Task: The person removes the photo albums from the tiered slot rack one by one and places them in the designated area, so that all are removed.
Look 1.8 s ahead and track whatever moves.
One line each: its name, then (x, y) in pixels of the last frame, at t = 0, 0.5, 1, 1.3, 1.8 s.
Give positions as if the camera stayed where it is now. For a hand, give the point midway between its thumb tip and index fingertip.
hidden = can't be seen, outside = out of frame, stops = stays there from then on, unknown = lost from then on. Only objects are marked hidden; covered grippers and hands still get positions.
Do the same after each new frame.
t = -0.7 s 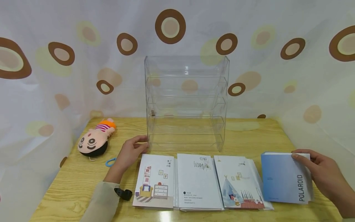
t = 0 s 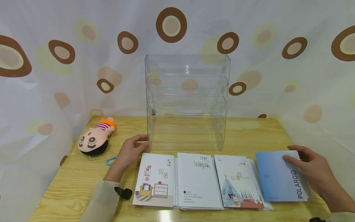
blue Polaroid photo album: (282, 176) (279, 179) (278, 183) (278, 183) hidden
right hand: (283, 148) (281, 154) (279, 157) (280, 158) unknown

